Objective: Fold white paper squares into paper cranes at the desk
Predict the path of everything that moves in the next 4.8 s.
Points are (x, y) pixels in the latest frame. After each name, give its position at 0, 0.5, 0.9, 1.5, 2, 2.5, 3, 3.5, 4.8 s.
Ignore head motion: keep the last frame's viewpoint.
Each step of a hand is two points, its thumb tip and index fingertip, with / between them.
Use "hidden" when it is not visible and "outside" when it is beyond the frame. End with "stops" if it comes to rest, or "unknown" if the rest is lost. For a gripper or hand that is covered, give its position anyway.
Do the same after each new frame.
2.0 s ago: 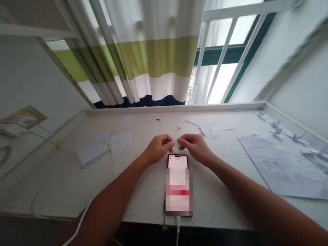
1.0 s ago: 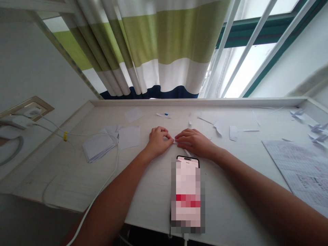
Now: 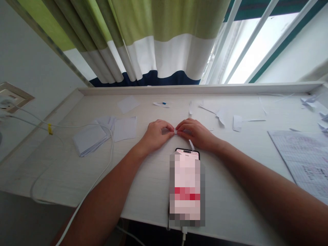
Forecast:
right hand: (177, 132)/(177, 135) (177, 132)/(178, 135) (179, 131)/(176, 130) (178, 131)/(176, 130) (179, 131)/(175, 129) (178, 132)/(173, 128) (177, 130)/(178, 128) (176, 133)/(172, 127) (180, 134)/(173, 132)

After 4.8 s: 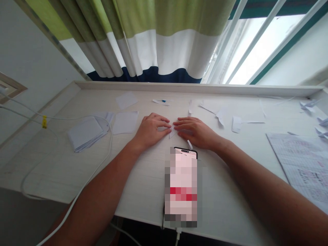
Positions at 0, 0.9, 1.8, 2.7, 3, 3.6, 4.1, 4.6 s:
left hand: (169, 128)/(171, 127) (173, 132)/(174, 136) (170, 130)/(173, 129) (171, 130)/(174, 131) (170, 131)/(173, 132) (171, 131)/(173, 132) (166, 127)/(170, 127) (169, 132)/(171, 128)
right hand: (179, 132)/(171, 130) (175, 132)/(172, 135) (175, 129)/(172, 131) (175, 129)/(173, 130) (174, 130)/(175, 130) (174, 129)/(174, 128) (172, 130)/(171, 128) (175, 127)/(174, 129)

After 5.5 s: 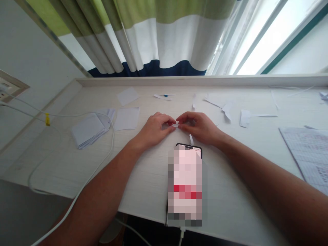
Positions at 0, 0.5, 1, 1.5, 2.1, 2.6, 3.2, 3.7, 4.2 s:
small folded white paper crane: (175, 124) (177, 118) (177, 115) (177, 117) (176, 115) (174, 123) stops
left hand: (174, 127)/(176, 124) (179, 121)/(175, 113) (179, 118)/(168, 111) (181, 121)/(171, 110) (178, 118)/(174, 113) (173, 123)/(177, 124) (175, 127)/(176, 130) (174, 125)/(175, 126) (171, 123)/(172, 126)
right hand: (180, 125)/(177, 124) (180, 120)/(180, 117) (177, 121)/(179, 118) (176, 120)/(178, 121) (179, 115)/(178, 118) (177, 123)/(175, 126) (178, 126)/(176, 129) (178, 122)/(178, 123) (177, 124)/(175, 127)

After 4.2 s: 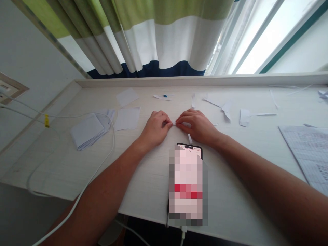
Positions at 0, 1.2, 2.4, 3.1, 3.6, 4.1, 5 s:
left hand: (171, 122)/(172, 126) (172, 123)/(172, 121) (172, 123)/(172, 121) (171, 124)/(172, 122) (170, 123)/(172, 120) (169, 121)/(172, 120) (170, 124)/(168, 119)

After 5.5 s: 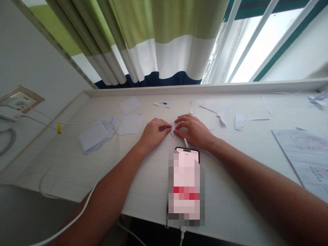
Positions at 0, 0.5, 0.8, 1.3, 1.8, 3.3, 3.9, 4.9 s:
right hand: (175, 130)/(175, 132) (175, 131)/(172, 132) (175, 131)/(173, 133) (175, 130)/(173, 133) (177, 129)/(175, 133) (176, 126)/(173, 122) (175, 128)/(171, 124) (174, 129)/(171, 129)

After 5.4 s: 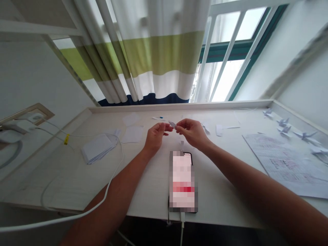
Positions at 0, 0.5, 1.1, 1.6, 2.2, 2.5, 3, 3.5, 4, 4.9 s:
small folded white paper crane: (172, 124) (177, 133) (181, 135) (180, 134) (180, 134) (180, 134) stops
left hand: (167, 122)/(169, 125) (179, 132)/(173, 133) (182, 138)/(179, 135) (181, 136)/(179, 135) (182, 138)/(178, 137) (182, 137)/(178, 135) stops
right hand: (174, 126)/(175, 128) (177, 137)/(177, 135) (181, 139)/(180, 138) (179, 138)/(179, 137) stops

